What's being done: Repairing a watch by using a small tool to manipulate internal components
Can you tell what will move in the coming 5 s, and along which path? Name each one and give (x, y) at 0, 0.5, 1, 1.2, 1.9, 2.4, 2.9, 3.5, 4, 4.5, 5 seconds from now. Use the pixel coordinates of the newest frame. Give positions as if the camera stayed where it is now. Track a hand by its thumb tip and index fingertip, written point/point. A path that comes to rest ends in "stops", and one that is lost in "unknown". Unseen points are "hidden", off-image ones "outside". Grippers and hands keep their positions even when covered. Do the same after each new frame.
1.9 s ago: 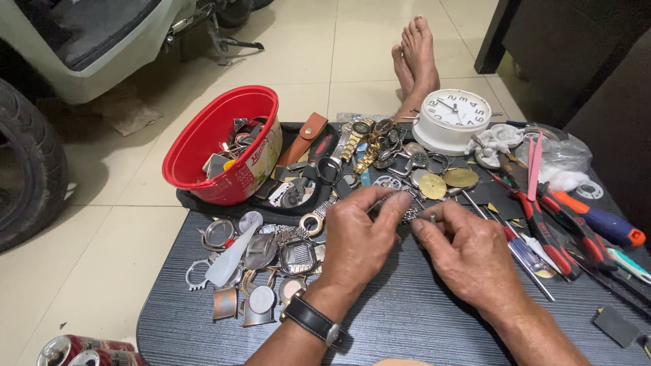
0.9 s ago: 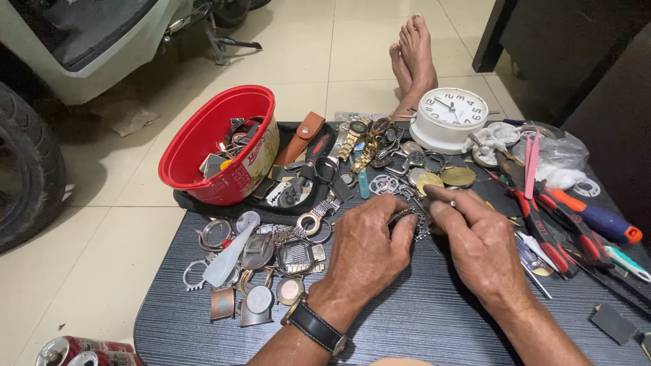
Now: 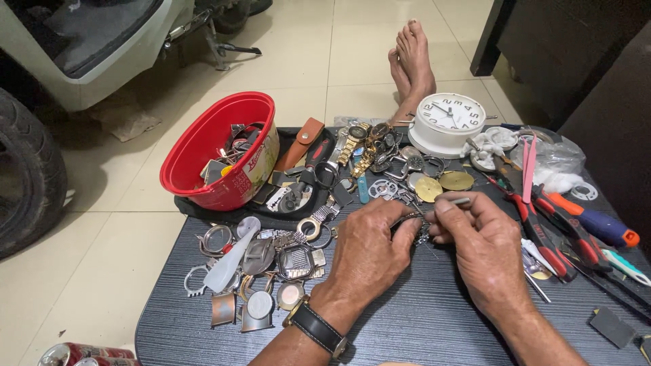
silver metal link watch: (414, 217) (412, 217) (411, 219) (411, 219) (411, 218) (408, 223) (412, 225) (399, 206) (395, 210) (410, 217) (413, 220)
small thin metal tool: (455, 202) (448, 204) (449, 204) (448, 204) (446, 204) (438, 209) (445, 202) (437, 224) (438, 222) (441, 219) (455, 205)
left hand: (412, 225)/(411, 221) (411, 226)/(410, 221) (416, 226)/(413, 222) (414, 227)/(413, 223) (414, 226)/(413, 222) (412, 231)/(416, 224) (416, 233)/(411, 236) (413, 211)/(409, 215) (409, 212)/(410, 207) (409, 223)/(403, 223) (414, 227)/(411, 220)
right hand: (442, 209)/(437, 200) (442, 206)/(431, 210) (442, 209)/(431, 206) (439, 211)/(430, 208) (439, 208)/(430, 210) (426, 217)/(428, 220) (432, 209)/(430, 205) (416, 229)/(413, 222) (415, 228)/(414, 222) (434, 233)/(427, 213) (444, 209)/(432, 201)

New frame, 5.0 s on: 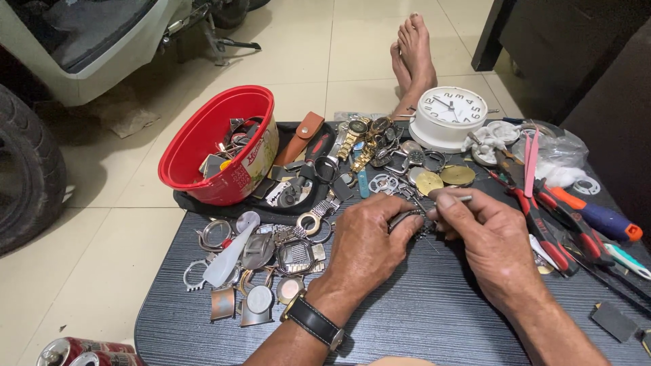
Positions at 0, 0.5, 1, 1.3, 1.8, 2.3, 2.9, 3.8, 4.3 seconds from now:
right hand: (445, 204)/(432, 197) (439, 206)/(428, 206) (439, 204)/(427, 209) (438, 205)/(427, 208) (438, 204)/(428, 207) (437, 203)/(429, 209) (438, 202)/(428, 209) (440, 202)/(429, 206) (442, 207)/(430, 196)

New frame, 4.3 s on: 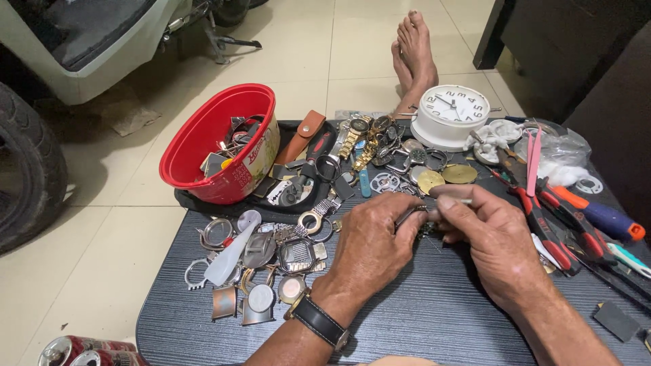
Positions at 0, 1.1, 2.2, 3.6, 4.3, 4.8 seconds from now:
small thin metal tool: (455, 202) (453, 199) (454, 199) (437, 206) (445, 200) (451, 195)
left hand: (418, 218)/(419, 208) (415, 218)/(411, 217) (415, 219)/(411, 215) (407, 205)/(410, 201) (422, 219)/(426, 201) (416, 216)/(418, 210)
right hand: (445, 206)/(433, 195) (445, 200)/(432, 202) (445, 201)/(433, 204) (426, 214)/(415, 230) (435, 196)/(434, 221) (448, 193)/(433, 195)

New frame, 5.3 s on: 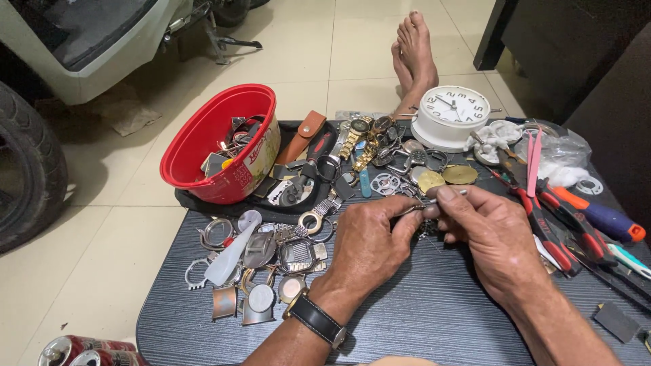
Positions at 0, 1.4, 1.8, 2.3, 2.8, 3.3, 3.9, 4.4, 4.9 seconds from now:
left hand: (415, 217)/(418, 209) (415, 220)/(422, 211) (418, 224)/(421, 216) (420, 226)/(417, 232) (421, 227)/(411, 230) (423, 227)/(412, 236) (420, 235)/(412, 241) (412, 197)/(412, 202) (410, 200)/(411, 212)
right hand: (445, 195)/(430, 198) (441, 201)/(431, 204) (428, 209)/(431, 213) (430, 211)/(428, 220) (427, 206)/(440, 230) (438, 206)/(436, 213) (429, 210)/(451, 242) (419, 232)/(414, 226) (440, 216)/(425, 215)

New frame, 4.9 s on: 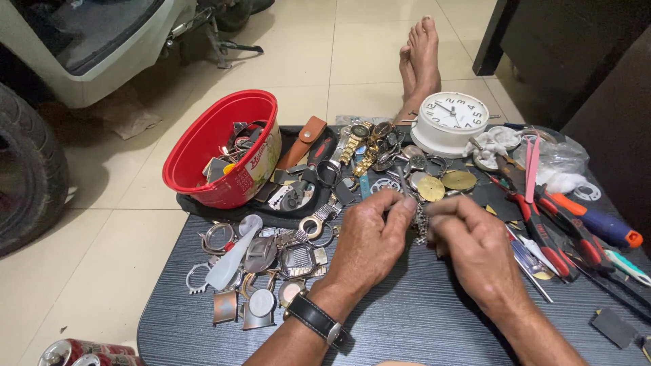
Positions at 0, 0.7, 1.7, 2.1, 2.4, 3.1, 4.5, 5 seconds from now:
silver metal link watch: (419, 218) (405, 213) (414, 219) (410, 214) (408, 210) (408, 210) hidden hidden
small thin metal tool: hidden (435, 204) (461, 198) (451, 209) (457, 213) (443, 219) hidden hidden
round gold disc: (430, 189) (430, 189) (430, 189) (430, 189) (430, 189) (430, 189) (425, 195) (417, 205)
left hand: (409, 205)/(410, 217) (416, 223)/(408, 198) (398, 208)/(389, 182) (414, 242)/(397, 191) (402, 218)/(389, 190) (374, 173)/(370, 172) (415, 192)/(419, 182) (411, 199)/(413, 193)
right hand: (439, 221)/(424, 219) (425, 215)/(424, 219) (448, 210)/(451, 197) (441, 221)/(452, 199) (455, 208)/(458, 203) (459, 209)/(469, 205) (443, 218)/(443, 219) (440, 218)/(440, 221)

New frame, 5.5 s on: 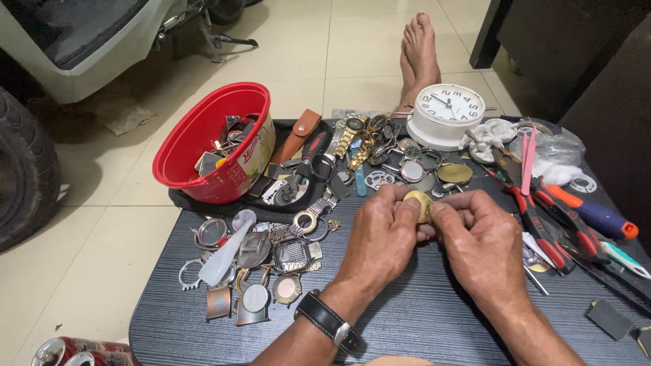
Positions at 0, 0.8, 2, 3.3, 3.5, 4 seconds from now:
left hand: (413, 203)/(419, 202) (412, 202)/(403, 204) stops
right hand: (439, 211)/(439, 212) (433, 216)/(434, 218) (431, 217)/(433, 222) (425, 223)/(426, 229) (426, 220)/(429, 227) (427, 218)/(430, 224)

